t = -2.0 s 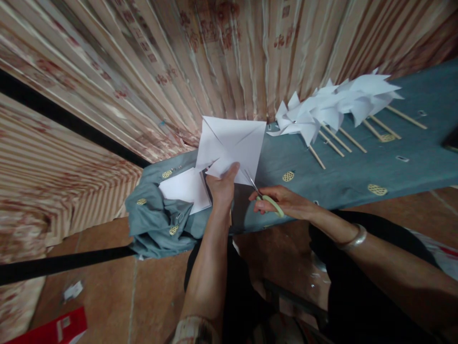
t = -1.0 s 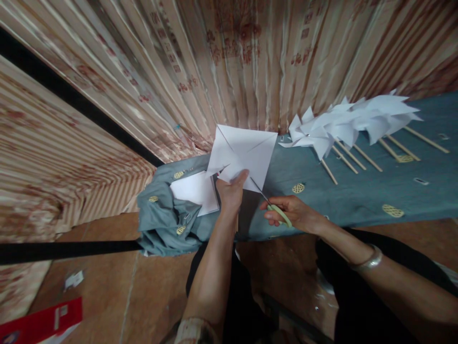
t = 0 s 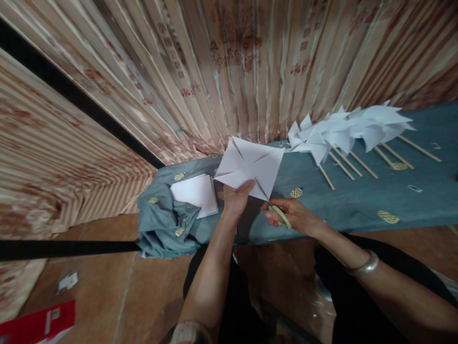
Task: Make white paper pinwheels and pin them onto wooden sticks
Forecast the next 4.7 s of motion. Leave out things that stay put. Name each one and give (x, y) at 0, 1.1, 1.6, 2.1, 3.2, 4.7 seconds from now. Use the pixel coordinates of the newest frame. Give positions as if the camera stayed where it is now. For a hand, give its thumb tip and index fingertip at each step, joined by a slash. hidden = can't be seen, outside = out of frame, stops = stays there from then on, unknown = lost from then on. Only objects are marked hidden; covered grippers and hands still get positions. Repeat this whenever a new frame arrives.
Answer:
white paper square with diagonal cuts: (248, 167) (257, 170) (257, 170) (258, 170) (282, 192) (274, 192)
green-handled scissors: (272, 205) (276, 202) (276, 202) (280, 213) (325, 190) (332, 198)
left hand: (255, 181)/(248, 176) (263, 185)/(255, 182) (263, 185)/(255, 180) (262, 184)/(254, 178) (279, 207)/(273, 195) (285, 217)/(281, 200)
right hand: (262, 216)/(263, 215) (264, 212)/(266, 214) (263, 212)/(267, 214) (271, 226)/(271, 220) (328, 199)/(331, 193) (285, 200)/(277, 189)

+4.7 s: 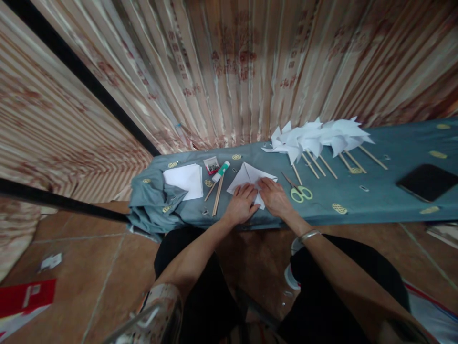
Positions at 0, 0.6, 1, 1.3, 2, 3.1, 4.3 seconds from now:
green and white glue stick: (222, 171) (222, 171) (222, 171) (222, 171) (225, 170) (268, 176) (265, 173)
white glue stick cap: (216, 178) (216, 178) (216, 178) (217, 178) (217, 178) (230, 183) (228, 177)
left hand: (259, 205)/(258, 192) (259, 205)/(259, 191) (260, 206)/(258, 191) (228, 181)/(225, 170) (222, 177)/(222, 175) (233, 186)/(233, 180) (259, 205)/(259, 190)
right hand: (261, 191)/(256, 182) (260, 191)/(257, 182) (260, 191)/(258, 184) (260, 191)/(257, 184) (261, 189)/(258, 179) (272, 170)/(272, 176) (265, 169)/(265, 175)

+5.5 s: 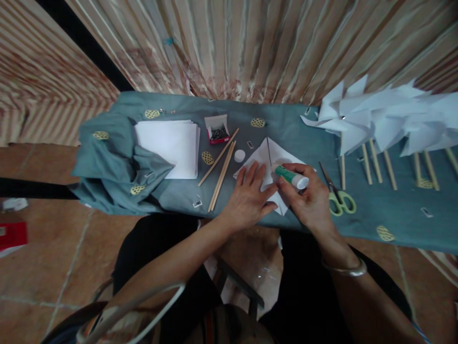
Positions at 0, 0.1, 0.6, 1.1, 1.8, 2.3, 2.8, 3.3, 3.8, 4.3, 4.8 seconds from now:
green and white glue stick: (291, 177) (289, 177) (287, 179) (286, 183) (303, 173) (295, 167) (297, 166) (297, 165) (296, 168) (294, 170) (289, 169)
right hand: (279, 179)/(284, 169) (279, 179)/(283, 169) (276, 183)/(281, 171) (276, 187)/(278, 174) (294, 173)/(299, 169) (283, 167)/(287, 168) (287, 164)/(289, 171) (284, 163)/(292, 172) (284, 169)/(292, 177) (281, 171)/(290, 177) (276, 171)/(284, 177)

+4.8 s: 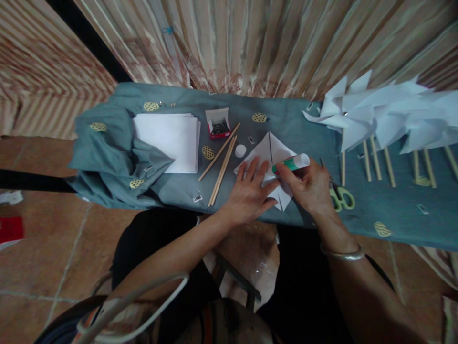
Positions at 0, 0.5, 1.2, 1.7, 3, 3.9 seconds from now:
green and white glue stick: (290, 164) (290, 161) (295, 160) (297, 161) (324, 152) (299, 162)
white glue stick cap: (240, 150) (240, 150) (240, 150) (240, 150) (240, 150) (270, 164)
left hand: (276, 203)/(279, 182) (276, 203)/(278, 183) (275, 204)/(280, 182) (275, 204)/(279, 182) (261, 181)/(268, 160) (273, 171)/(268, 159)
right hand: (277, 166)/(284, 173) (278, 163)/(284, 167) (282, 162)/(289, 167) (284, 163)/(292, 169) (331, 142)/(322, 151) (307, 158)/(310, 162)

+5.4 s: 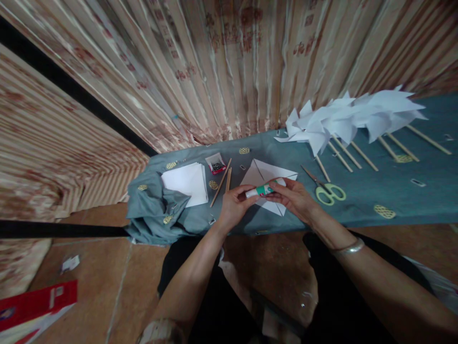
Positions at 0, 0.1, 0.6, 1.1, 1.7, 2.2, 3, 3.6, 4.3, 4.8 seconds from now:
green and white glue stick: (266, 189) (261, 192) (209, 185) (214, 187) (216, 190) stops
white glue stick cap: (251, 193) (247, 198) (201, 193) (206, 196) (212, 201) stops
left hand: (261, 197)/(257, 191) (260, 200)/(257, 193) (205, 192)/(204, 187) (213, 196)/(207, 196) (264, 213)/(265, 202) (268, 208)/(267, 202) (268, 204)/(269, 203) (269, 209)/(273, 210) (267, 208)/(273, 205) (266, 204)/(271, 202)
right hand: (267, 186)/(268, 184) (264, 189)/(263, 188) (263, 186)/(261, 184) (270, 182)/(267, 181) (284, 185)/(282, 184) (285, 198)/(275, 196) (284, 199)/(275, 197) (280, 202)/(279, 203) (277, 198)/(275, 199) (279, 198)/(273, 197)

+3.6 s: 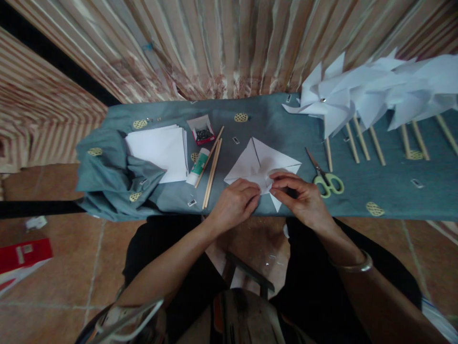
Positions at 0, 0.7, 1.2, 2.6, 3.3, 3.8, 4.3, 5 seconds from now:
left hand: (259, 197)/(262, 196) (257, 194)/(264, 191) (256, 190)/(262, 187) (254, 185)/(262, 186) (259, 192)/(260, 186) (258, 191)/(260, 187) (258, 191)/(259, 188) (236, 180)/(250, 173)
right hand: (272, 189)/(271, 190) (270, 185)/(267, 185) (272, 185)/(265, 183) (272, 188)/(258, 171) (265, 184)/(257, 174) (265, 186)/(255, 174) (271, 181)/(260, 165) (287, 176)/(282, 171)

